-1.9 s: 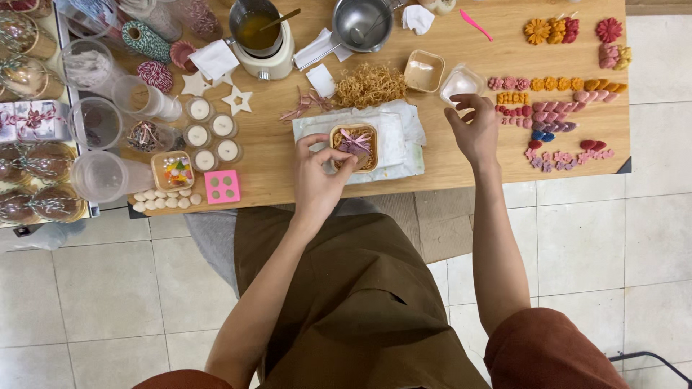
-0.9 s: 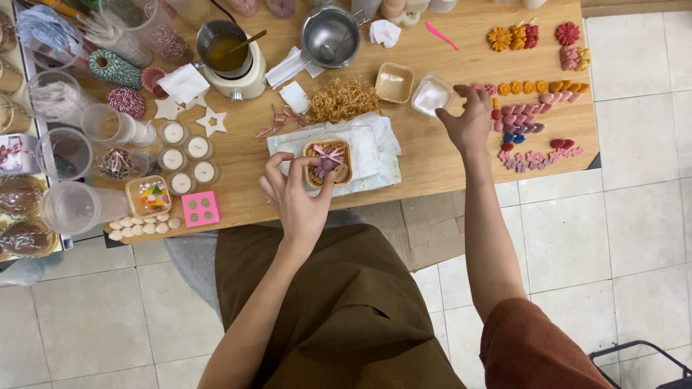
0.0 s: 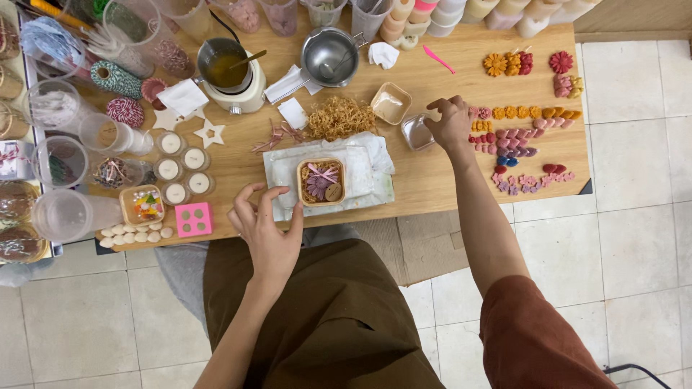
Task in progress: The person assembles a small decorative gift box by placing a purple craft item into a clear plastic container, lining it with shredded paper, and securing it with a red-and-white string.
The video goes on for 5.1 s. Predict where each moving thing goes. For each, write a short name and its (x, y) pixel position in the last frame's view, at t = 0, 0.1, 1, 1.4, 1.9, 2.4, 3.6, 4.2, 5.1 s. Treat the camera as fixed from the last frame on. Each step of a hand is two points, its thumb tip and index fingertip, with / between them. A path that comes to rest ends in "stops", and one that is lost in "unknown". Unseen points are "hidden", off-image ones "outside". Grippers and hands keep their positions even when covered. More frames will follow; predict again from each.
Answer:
small tan square box with purple flower and shredded paper: (321, 182) (321, 182) (321, 182) (321, 182) (321, 182) (321, 182) (293, 221) (289, 225) (303, 212)
clear plastic square lid: (419, 132) (418, 132) (381, 136) (218, 221) (210, 254) (287, 228) (295, 218) (289, 222) (303, 210)
left hand: (301, 207)/(285, 191) (299, 206)/(285, 191) (293, 206)/(280, 185) (244, 219)/(232, 187) (258, 244)/(239, 207) (270, 230)/(269, 216) (292, 227)/(289, 212) (281, 217)/(280, 208) (287, 187)/(285, 178)
right hand: (423, 122)/(429, 105) (426, 122)/(437, 100) (409, 135)/(416, 129) (284, 249)/(280, 215) (269, 267)/(242, 204) (324, 246)/(327, 194) (308, 243)/(290, 197) stops

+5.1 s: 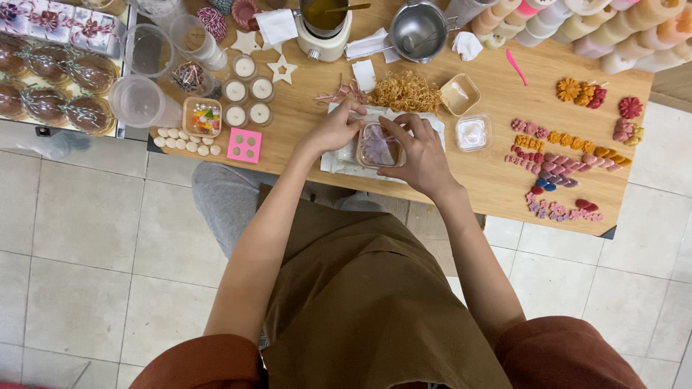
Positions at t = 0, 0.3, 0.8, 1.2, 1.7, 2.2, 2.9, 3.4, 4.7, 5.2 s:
left hand: (363, 123)/(361, 115) (370, 130)/(354, 107) (389, 175)/(391, 121) (388, 174)/(392, 122) (389, 177)/(392, 122) (386, 178)/(394, 124) (289, 2)/outside outside outside outside
right hand: (381, 175)/(380, 119) (404, 165)/(418, 127) (407, 169)/(402, 160) (406, 167)/(400, 161) (415, 156)/(412, 148) (413, 136)/(409, 128) (449, 131)/(448, 121) (454, 124)/(450, 119) (460, 121)/(452, 120) (459, 121)/(451, 120)

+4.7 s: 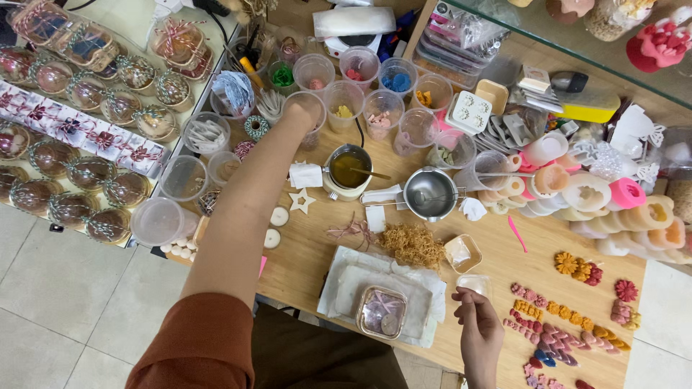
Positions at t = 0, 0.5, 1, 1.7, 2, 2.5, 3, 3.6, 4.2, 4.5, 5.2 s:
red-and-white string: hidden hidden hidden (299, 113) (302, 90) (305, 35) (297, 125) (361, 387) (422, 306) (430, 304) (442, 318)
left hand: (319, 88)/(311, 96) (316, 111)/(310, 109) (307, 119)/(309, 108) (294, 54)/(288, 37) (287, 36)/(280, 16) unknown
right hand: (467, 298)/(458, 292) (466, 297)/(458, 290) (464, 293)/(457, 287) (408, 219)/(420, 187) (304, 114)/(315, 76) (311, 113)/(309, 105) (309, 125)/(275, 112) (412, 330)/(414, 353) (519, 279)/(509, 297) (519, 271)/(517, 289) (593, 301)/(583, 326)

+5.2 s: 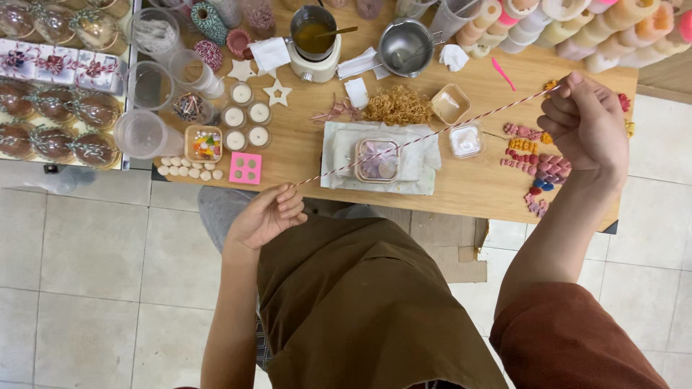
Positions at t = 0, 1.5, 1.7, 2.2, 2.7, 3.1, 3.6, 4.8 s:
small tan square box with purple flower and shredded paper: (377, 161) (377, 161) (377, 161) (377, 161) (377, 161) (377, 161) (381, 151) (394, 184)
clear plastic square lid: (377, 160) (377, 160) (377, 160) (377, 160) (377, 160) (377, 160) (381, 150) (395, 182)
red-and-white string: (427, 136) (398, 160) (394, 156) (356, 193) (384, 153) (382, 150) (382, 150) (394, 180)
small round brown tag: (385, 175) (385, 175) (385, 175) (385, 175) (385, 175) (385, 175) hidden (405, 185)
left hand: (285, 183)/(278, 201) (290, 194)/(284, 210) (290, 197)/(286, 207) (326, 196)/(323, 192) (351, 146)/(343, 136) (359, 136)/(340, 113) (375, 153)/(376, 124) (387, 184)/(385, 177)
right hand: (576, 74)/(568, 103) (493, 127)/(490, 134) (489, 115)/(485, 122) (385, 185)/(388, 187) (403, 154)/(406, 158) (398, 155)/(407, 147) (383, 186)/(388, 122) (419, 164)/(413, 162)

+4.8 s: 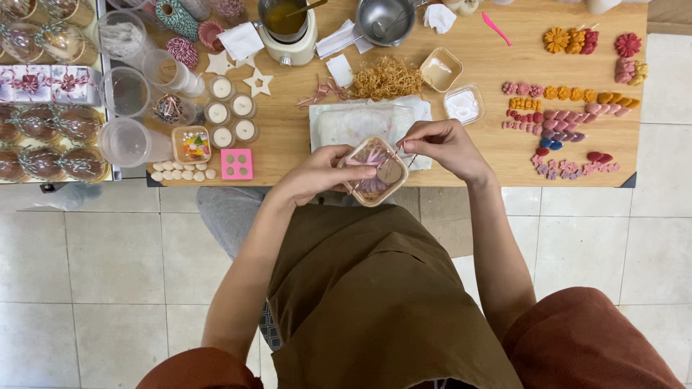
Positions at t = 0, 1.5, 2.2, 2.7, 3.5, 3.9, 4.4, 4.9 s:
small tan square box with purple flower and shredded paper: (374, 173) (340, 115) (346, 137) (350, 150) (366, 149) (366, 146) (357, 124) (357, 122)
clear plastic square lid: (374, 172) (340, 114) (346, 136) (350, 149) (366, 148) (366, 145) (357, 123) (357, 121)
red-and-white string: (381, 165) (343, 124) (346, 133) (349, 146) (369, 147) (368, 145) (357, 122) (359, 120)
small round brown tag: (389, 172) (350, 98) (358, 119) (363, 134) hidden hidden hidden hidden
left hand: (371, 172)/(371, 163) (338, 116)/(330, 105) (341, 136)/(342, 127) (345, 148)/(348, 141) (335, 143)/(350, 150) (348, 137)/(347, 121) (345, 113)/(341, 106) (349, 114)/(342, 97)
right hand: (406, 146)/(400, 144) (360, 192)/(357, 180) (348, 182)/(340, 161) (378, 149)/(373, 162) (384, 143)/(379, 143) (383, 139)/(378, 141) (369, 121)/(378, 129) (401, 110)/(397, 97)

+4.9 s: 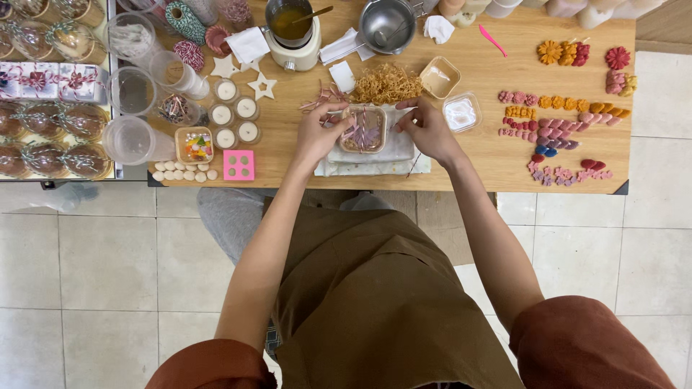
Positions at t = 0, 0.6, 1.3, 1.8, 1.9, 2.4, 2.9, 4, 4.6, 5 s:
red-and-white string: (363, 129) (367, 124) (367, 129) (368, 130) (370, 129) (367, 127) (373, 119) (369, 114) (376, 112) (374, 120)
left hand: (354, 122)/(347, 106) (332, 111)/(315, 111) (320, 102)/(325, 107) (324, 97)/(334, 103) (329, 104)/(335, 106) (327, 94)/(336, 100) (381, 128)/(379, 112) (373, 119)/(372, 117) (367, 112)/(359, 111) (369, 129)/(367, 121)
right hand: (405, 119)/(400, 107) (408, 125)/(412, 110) (366, 162)/(367, 104) (368, 164)/(368, 104) (368, 163)/(371, 100) (415, 97)/(402, 75) (398, 107)/(383, 83) (387, 111)/(381, 89) (389, 116)/(392, 115) (391, 109)/(381, 96)

